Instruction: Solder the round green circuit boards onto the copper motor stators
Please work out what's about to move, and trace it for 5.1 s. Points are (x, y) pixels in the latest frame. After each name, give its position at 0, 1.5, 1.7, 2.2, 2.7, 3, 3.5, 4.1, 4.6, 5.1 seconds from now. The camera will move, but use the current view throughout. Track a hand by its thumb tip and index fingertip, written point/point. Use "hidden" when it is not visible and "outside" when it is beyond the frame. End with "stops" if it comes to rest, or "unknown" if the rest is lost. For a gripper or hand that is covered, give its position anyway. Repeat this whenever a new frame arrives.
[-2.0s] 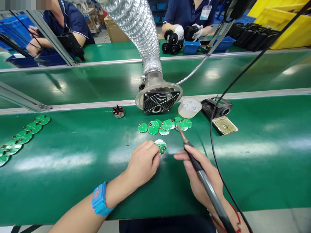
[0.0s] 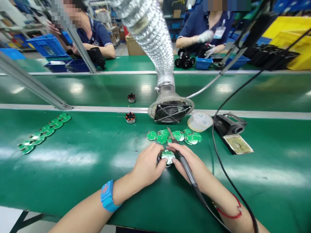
soldering iron: (184, 163) (190, 154) (187, 162) (190, 166) (187, 164) (185, 166) (178, 165) (180, 166) (184, 166) (185, 162)
copper motor stator: (168, 163) (165, 160) (165, 160) (165, 160) (164, 157) (165, 157) (162, 159) (165, 162) stops
copper motor stator: (131, 98) (123, 116) stops
left hand: (162, 156)/(164, 155) (121, 122)/(128, 113) (147, 145)/(153, 139) (163, 152)/(168, 154) (167, 162)/(168, 147) (169, 166)/(168, 144) (164, 167)/(164, 144) (160, 166)/(168, 148) (168, 162)/(171, 149) (170, 161)/(169, 152)
right hand: (174, 157)/(166, 144) (181, 155)/(179, 142) (174, 156)/(172, 144) (175, 157)/(173, 145) (170, 163)/(170, 145) (173, 161)/(168, 145) (168, 162)/(163, 148) (172, 164)/(165, 148) (179, 161)/(170, 145) (177, 159)/(172, 144)

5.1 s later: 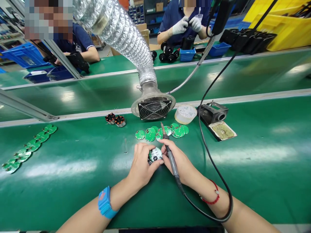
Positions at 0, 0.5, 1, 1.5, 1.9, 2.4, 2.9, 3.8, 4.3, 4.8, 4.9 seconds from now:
soldering iron: (171, 157) (169, 155) (168, 159) (168, 159) (170, 157) (168, 161) (163, 165) (165, 164) (163, 164) (169, 158) (184, 153)
left hand: (158, 158)/(156, 149) (156, 159)/(154, 151) (155, 163)/(155, 154) (153, 162)/(153, 155) (151, 157)/(150, 157) (152, 155)/(149, 156) (153, 158)/(151, 155) (153, 156)/(150, 157) (151, 158)/(151, 158) (155, 159)/(153, 147) (157, 166)/(157, 149)
right hand: (164, 155)/(157, 142) (162, 154)/(156, 142) (162, 157)/(154, 147) (161, 157)/(155, 148) (160, 157)/(156, 144) (161, 155)/(153, 149) (154, 163)/(149, 152) (158, 163)/(152, 153) (156, 162)/(150, 152) (162, 156)/(156, 145) (173, 144)/(168, 135)

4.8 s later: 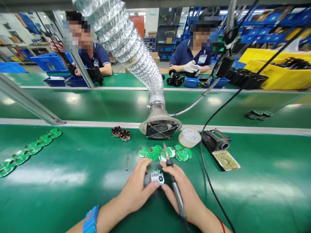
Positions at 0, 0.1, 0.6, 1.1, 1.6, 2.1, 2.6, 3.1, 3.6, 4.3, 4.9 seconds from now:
soldering iron: (174, 185) (190, 181) (185, 163) (183, 170) (167, 184) (171, 184) (170, 174) (165, 171) (161, 171) (163, 175) (165, 176)
round green circuit board: (156, 177) (157, 179) (98, 137) (87, 132) stops
copper motor stator: (150, 179) (155, 183) (100, 140) (90, 136) stops
copper motor stator: (125, 135) (125, 135) (125, 135) (125, 153) (153, 176) (152, 173) (149, 173) (151, 176) stops
round green circuit board: hidden hidden (179, 157) (177, 162) (172, 172) (167, 185) (155, 172) (153, 169) stops
left hand: (158, 183)/(156, 168) (160, 191)/(161, 171) (102, 141)/(96, 133) (126, 155)/(128, 155) (142, 181)/(151, 176) (140, 182)/(146, 170) (139, 177)/(140, 183) (146, 170)/(148, 174) (145, 173)/(146, 178) (149, 171)/(151, 174) (149, 170)/(150, 174)
right hand: (167, 180)/(162, 168) (178, 170)/(174, 159) (181, 162)/(178, 154) (179, 169)/(176, 159) (167, 181)/(157, 175) (176, 185)/(161, 178) (160, 168)/(161, 158) (155, 166)/(156, 156) (154, 168)/(153, 155) (155, 168)/(151, 160) (155, 168)/(152, 162)

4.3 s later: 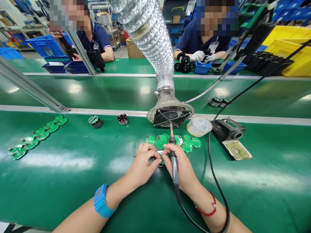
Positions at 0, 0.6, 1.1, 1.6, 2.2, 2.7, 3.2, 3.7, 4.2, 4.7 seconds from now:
soldering iron: (174, 162) (176, 163) (196, 170) (208, 176) (207, 174) (206, 175) (206, 177) (205, 178) (209, 157) (205, 167)
left hand: (158, 158)/(160, 161) (158, 157)/(159, 160) (155, 152)/(158, 155) stops
right hand: (165, 155)/(162, 147) (166, 155)/(163, 149) (178, 154)/(173, 145) (185, 164)/(180, 162) (184, 163)/(181, 162) (184, 164)/(180, 162) (183, 165)/(180, 163) (182, 165)/(179, 163) (197, 144)/(199, 135) (184, 157)/(182, 157)

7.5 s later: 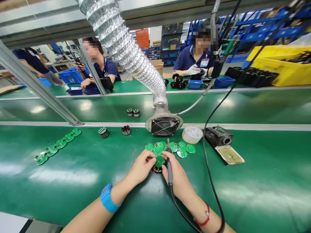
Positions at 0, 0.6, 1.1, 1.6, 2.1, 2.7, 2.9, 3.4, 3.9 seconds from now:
soldering iron: (170, 170) (176, 170) (174, 167) (170, 166) (168, 172) (170, 170) (177, 166) (175, 170) (173, 176)
copper motor stator: (158, 168) (158, 168) (158, 168) (158, 168) (158, 168) (158, 168) (158, 168) (162, 173) (162, 175)
round green circuit board: (159, 161) (163, 165) (164, 165) (162, 163) (162, 164) (163, 165) (162, 162) (164, 166) (162, 170)
left hand: (155, 158)/(156, 160) (157, 161)/(156, 166) (159, 161)/(156, 167) (157, 160)/(154, 167) (157, 163)/(157, 170) (158, 164)/(157, 172) (156, 160)/(156, 168) (156, 171)/(155, 167) (154, 170)/(154, 176)
right hand: (164, 165)/(161, 152) (168, 163)/(163, 151) (164, 164)/(163, 150) (163, 164)/(158, 150) (163, 168)/(156, 156) (164, 168)/(159, 154) (169, 164)/(165, 150) (169, 166)/(160, 153) (171, 175)/(158, 161)

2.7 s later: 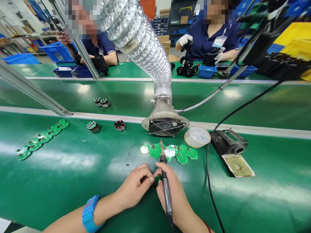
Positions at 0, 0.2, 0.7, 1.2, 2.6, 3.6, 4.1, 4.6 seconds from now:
soldering iron: (166, 185) (175, 181) (172, 187) (169, 194) (163, 185) (164, 192) (180, 203) (186, 230)
copper motor stator: (154, 183) (154, 183) (156, 187) (155, 190) (150, 184) stops
round green circuit board: (158, 179) (156, 176) (159, 184) (156, 186) (152, 177) (150, 176) stops
left hand: (152, 175)/(150, 184) (151, 170)/(149, 179) (150, 182)/(148, 176) (147, 181)/(146, 188) (145, 171)/(146, 171) (150, 179)/(149, 181) (149, 177)/(148, 181) (147, 175)/(146, 181)
right hand: (160, 180)/(154, 164) (165, 176)/(162, 160) (165, 180)/(155, 164) (166, 190)/(153, 173) (156, 180)/(150, 166) (156, 179)/(150, 170) (168, 183)/(162, 171) (173, 209)/(167, 206)

